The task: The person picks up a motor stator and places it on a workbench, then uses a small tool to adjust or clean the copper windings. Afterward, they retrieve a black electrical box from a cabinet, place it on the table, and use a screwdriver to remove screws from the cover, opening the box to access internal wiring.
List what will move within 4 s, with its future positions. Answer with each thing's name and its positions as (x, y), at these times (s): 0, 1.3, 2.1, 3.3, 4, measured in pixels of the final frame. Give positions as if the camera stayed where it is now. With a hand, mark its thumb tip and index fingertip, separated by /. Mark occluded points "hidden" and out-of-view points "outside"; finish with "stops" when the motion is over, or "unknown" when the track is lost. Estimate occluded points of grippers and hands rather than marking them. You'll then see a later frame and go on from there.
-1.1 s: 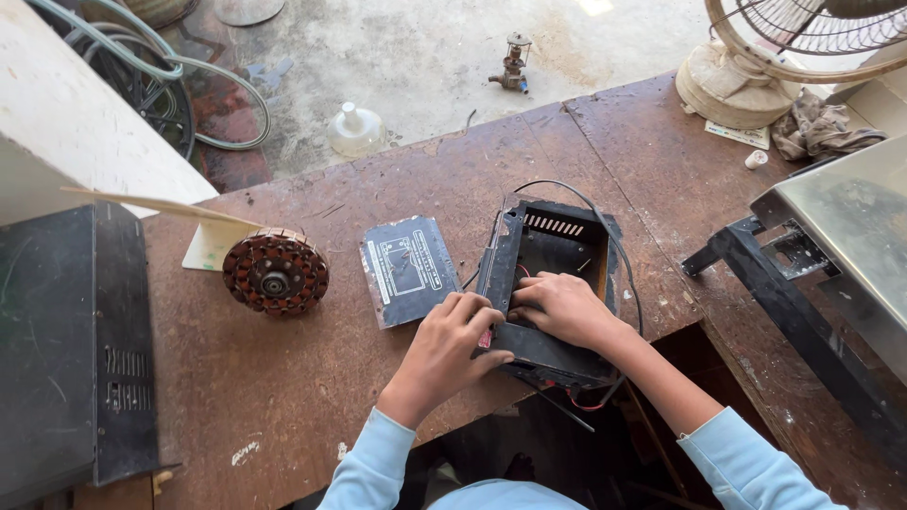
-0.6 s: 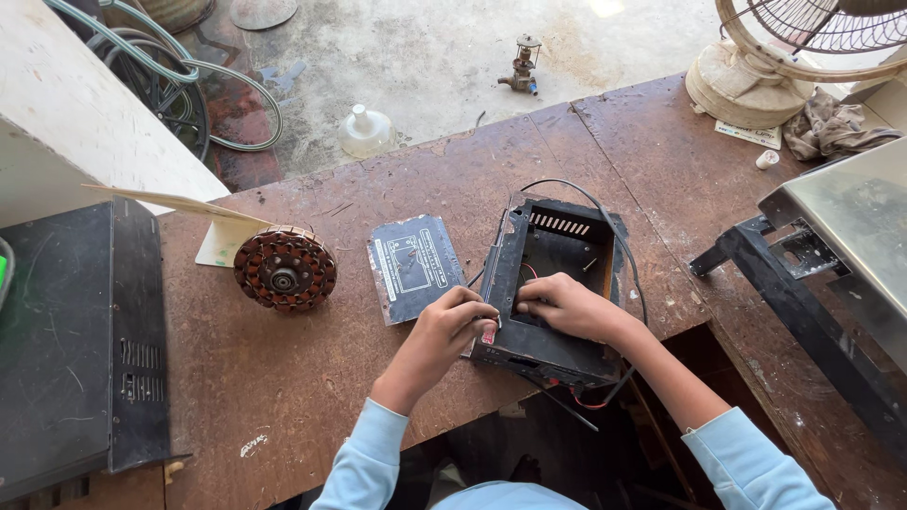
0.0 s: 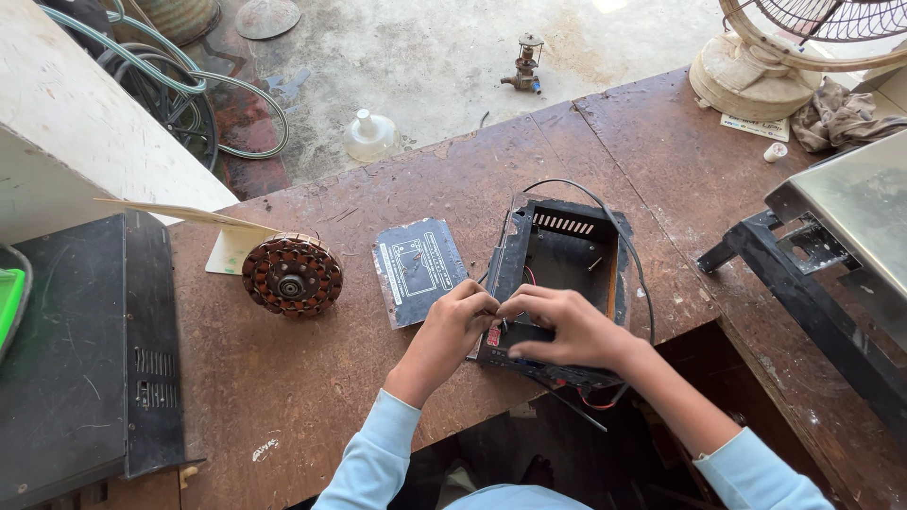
right hand: (515, 348)/(503, 314) (528, 320)/(516, 308) (505, 324)/(502, 315) (517, 322)/(516, 315) (512, 318)/(518, 312)

